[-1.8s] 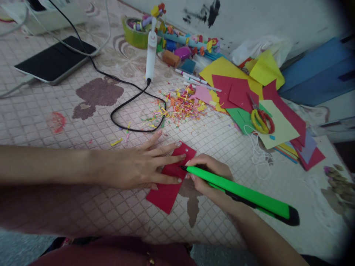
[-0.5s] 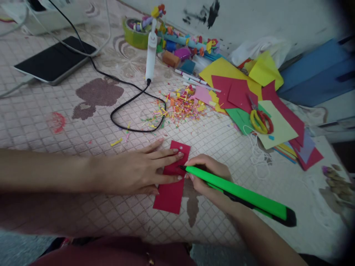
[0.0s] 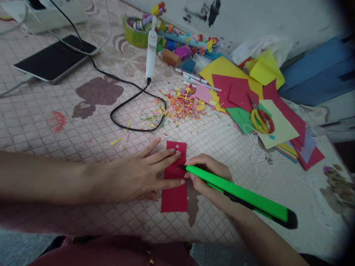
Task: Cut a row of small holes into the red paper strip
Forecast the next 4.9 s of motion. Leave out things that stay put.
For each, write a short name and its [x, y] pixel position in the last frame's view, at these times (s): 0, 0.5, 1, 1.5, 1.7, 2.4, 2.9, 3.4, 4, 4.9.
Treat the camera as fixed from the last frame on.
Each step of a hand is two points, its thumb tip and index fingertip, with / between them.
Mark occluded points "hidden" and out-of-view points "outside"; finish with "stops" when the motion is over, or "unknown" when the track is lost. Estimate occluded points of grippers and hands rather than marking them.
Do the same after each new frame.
left hand: [157, 195]/[183, 182] [156, 201]/[179, 186] [154, 194]/[181, 182] [158, 204]/[183, 181] [159, 203]/[186, 179] [158, 203]/[182, 178] [157, 200]/[179, 181] [156, 204]/[179, 181] [157, 202]/[179, 179] [158, 202]/[179, 182]

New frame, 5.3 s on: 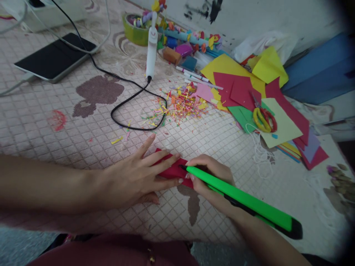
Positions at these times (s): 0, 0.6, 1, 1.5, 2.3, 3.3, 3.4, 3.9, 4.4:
green and black utility knife: [242, 199] [243, 201] [242, 204] [242, 206] [242, 206] [249, 204] [251, 202] [244, 174] [245, 163]
left hand: [159, 201]/[180, 182] [159, 200]/[181, 178] [159, 199]/[180, 178] [162, 201]/[182, 177] [156, 208]/[179, 178] [159, 206]/[180, 177] [160, 207]/[180, 178] [174, 170]/[178, 168] [182, 152]/[181, 158]
right hand: [194, 174]/[187, 168] [192, 174]/[187, 168] [193, 175]/[188, 168] [193, 173]/[189, 168] [192, 173]/[187, 168] [196, 172]/[192, 168] [197, 171]/[192, 167] [200, 160]/[201, 155] [211, 152]/[211, 148]

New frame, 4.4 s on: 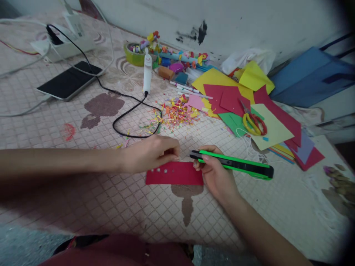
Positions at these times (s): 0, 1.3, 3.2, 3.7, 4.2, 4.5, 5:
green and black utility knife: [232, 164] [239, 156] [207, 166] [207, 166] [207, 166] [207, 167] [242, 160]
left hand: [175, 156]/[174, 161] [164, 169]/[176, 160] [163, 226]/[143, 219] [162, 226]/[143, 222] [164, 230]/[143, 220] [162, 230]/[143, 219] [164, 222]/[147, 216]
right hand: [201, 155]/[201, 152] [207, 146]/[208, 142] unknown

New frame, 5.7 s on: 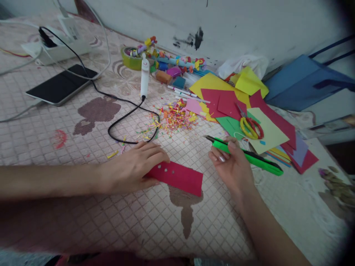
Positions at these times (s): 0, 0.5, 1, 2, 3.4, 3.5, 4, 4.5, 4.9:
red paper strip with holes: [175, 175] [175, 169] [175, 177] [185, 171] [184, 161] stops
green and black utility knife: [245, 156] [241, 153] [238, 155] [254, 155] [235, 188] [231, 189] [226, 186] [226, 187] [224, 191]
left hand: [160, 179]/[167, 166] [161, 185]/[165, 156] [158, 172]/[165, 172] [166, 181]/[173, 170] [152, 207]/[174, 184] stops
right hand: [228, 141]/[228, 144] [226, 141]/[222, 140] [225, 145]/[218, 141] [228, 149]/[219, 143] [191, 176]/[190, 166] [188, 178]/[186, 168] [184, 176]/[178, 167] [188, 173]/[181, 169] [187, 175]/[179, 171]

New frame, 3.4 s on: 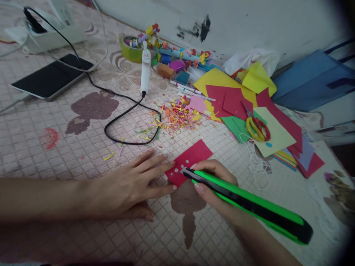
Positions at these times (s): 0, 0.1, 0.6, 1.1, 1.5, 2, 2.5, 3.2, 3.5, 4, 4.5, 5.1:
green and black utility knife: [248, 203] [245, 205] [239, 199] [239, 200] [237, 205] [234, 205] [233, 205] [233, 194] [233, 195] [233, 196] [233, 200] [233, 205]
right hand: [195, 182]/[194, 171] [192, 184]/[190, 174] [187, 182]/[181, 172] [191, 179]/[185, 174] [190, 181]/[182, 177] [189, 180]/[180, 177] [188, 180]/[180, 176] [189, 176]/[182, 176] [188, 176]/[182, 175] [188, 175]/[181, 175] [189, 178]/[181, 177] [188, 180]/[181, 177]

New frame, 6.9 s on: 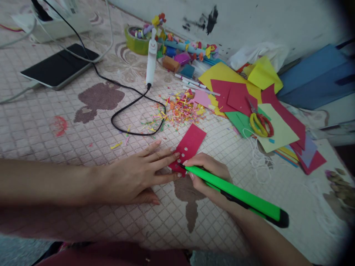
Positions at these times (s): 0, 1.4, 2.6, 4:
red paper strip with holes: [187, 151] [180, 147] [177, 146] [169, 145]

